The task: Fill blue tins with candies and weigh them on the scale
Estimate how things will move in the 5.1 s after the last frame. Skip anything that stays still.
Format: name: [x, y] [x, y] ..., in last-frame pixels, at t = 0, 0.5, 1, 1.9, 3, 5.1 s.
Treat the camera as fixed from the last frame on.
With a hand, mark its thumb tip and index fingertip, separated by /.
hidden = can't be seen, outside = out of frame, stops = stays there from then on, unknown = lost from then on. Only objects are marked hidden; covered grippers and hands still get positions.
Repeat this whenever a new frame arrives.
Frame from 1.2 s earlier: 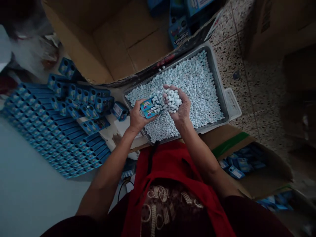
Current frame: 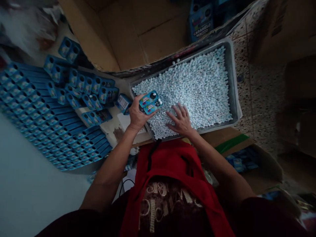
pair of blue tins: [150, 103] [155, 103] [157, 100] [155, 101] [150, 106] hidden
left hand: [159, 111]/[146, 96] [158, 112]/[152, 96] [164, 108]/[150, 93] [162, 109]/[150, 94] [161, 115]/[146, 98] [150, 42]/[126, 15]
right hand: [166, 124]/[167, 113] [174, 88]/[176, 86] [200, 85]/[190, 90] [193, 87]/[187, 91] [181, 94]/[177, 91] unknown

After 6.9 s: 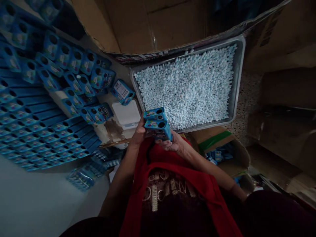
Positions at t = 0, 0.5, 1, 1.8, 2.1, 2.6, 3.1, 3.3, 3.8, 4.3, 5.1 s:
blue candy tin: [155, 114] [136, 100] [153, 115] [162, 104] [166, 106] [167, 102] [153, 96] [146, 82] [174, 81] [165, 95] [161, 96]
blue candy tin: [158, 127] [141, 108] [152, 120] [165, 112] [168, 114] [170, 110] [157, 106] [148, 91] [174, 90] [168, 103] [163, 104]
left hand: [151, 124]/[151, 115] [153, 115]/[133, 100] [156, 124]/[147, 114] [175, 118]/[160, 99] [176, 118]/[162, 101] [179, 117]/[166, 98] [165, 109]/[151, 93] [150, 100]/[143, 81] [172, 99]/[172, 79] [177, 113]/[165, 92] [172, 110]/[157, 90]
right hand: [158, 130]/[153, 134] [163, 100]/[168, 103] [178, 91]/[174, 91] [203, 83]/[183, 85] [212, 87]/[188, 89] [209, 87]/[187, 97] [211, 89]/[203, 83] [200, 79]/[204, 66] [196, 76]/[184, 75] [222, 77]/[204, 83] [198, 99]/[186, 94]

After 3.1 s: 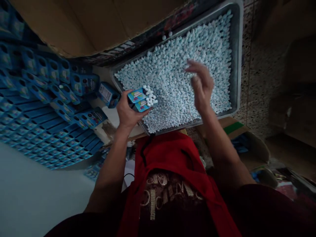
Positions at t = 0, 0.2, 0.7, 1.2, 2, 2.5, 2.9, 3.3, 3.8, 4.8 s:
blue candy tin: [138, 96] [128, 81] [160, 75] [147, 94] [147, 94] [147, 95] [150, 100] [153, 96] [158, 95] [100, 122]
blue candy tin: [143, 105] [133, 91] [161, 85] [152, 102] [151, 103] [151, 103] [155, 108] [157, 104] [162, 104] [104, 119]
left hand: [153, 108]/[134, 92] [138, 99]/[125, 81] [162, 95]/[158, 73] [164, 111]/[147, 90] [160, 109]/[141, 88] [157, 106]/[141, 90] [160, 111]/[144, 95] [156, 107]/[147, 92] [165, 111]/[149, 94] [103, 125]/[84, 132]
right hand: [192, 81]/[184, 74] [187, 68]/[191, 51] [180, 66]/[170, 67] [198, 63]/[181, 74] [178, 94]/[168, 89] [164, 88]/[166, 84] [193, 70]/[185, 77] [185, 69]/[175, 93] [181, 94]/[182, 91] outside

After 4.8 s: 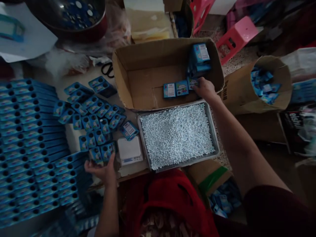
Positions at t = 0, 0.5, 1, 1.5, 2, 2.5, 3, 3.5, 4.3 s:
blue candy tin: [170, 90] [171, 90] [155, 76] [171, 112] [154, 118] [156, 120] [155, 126] [137, 133] [168, 129]
blue candy tin: [182, 88] [180, 87] [178, 87] [170, 123] [175, 122] [167, 126] [164, 131] [141, 141] [169, 135]
left hand: [113, 155]/[89, 161] [170, 99]/[175, 83] [157, 74]/[158, 71] [175, 119]/[172, 109] [155, 119]/[151, 115] [167, 130]/[153, 118] [169, 135]/[154, 123] [146, 140]/[134, 135] [171, 141]/[165, 127]

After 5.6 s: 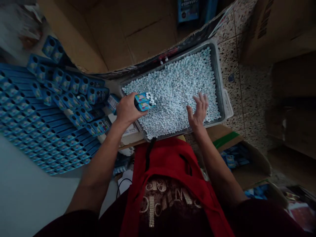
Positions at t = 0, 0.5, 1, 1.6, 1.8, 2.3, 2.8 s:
blue candy tin: [143, 98] [160, 96] [158, 98] [148, 103] [146, 102] [136, 100] [143, 103]
blue candy tin: [146, 106] [159, 102] [158, 107] [151, 111] [150, 110] [141, 107] [146, 111]
left hand: [145, 110]/[140, 97] [153, 105]/[157, 93] [159, 110]/[158, 94] [155, 113]/[148, 99] [156, 113]/[146, 97] [148, 113]/[136, 96] [144, 112]/[139, 99]
right hand: [187, 106]/[190, 97] [171, 100]/[177, 92] [182, 93]/[169, 85] [175, 87]/[159, 89] [165, 93]/[153, 99] [156, 126]/[156, 115] [153, 97]/[156, 93]

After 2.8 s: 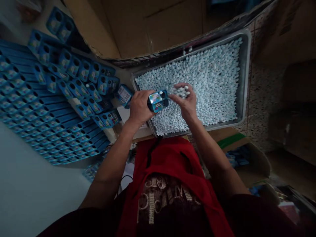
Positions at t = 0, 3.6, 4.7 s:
blue candy tin: hidden outside [176, 112]
right hand: [172, 92]/[174, 87] outside [173, 119]/[172, 109]

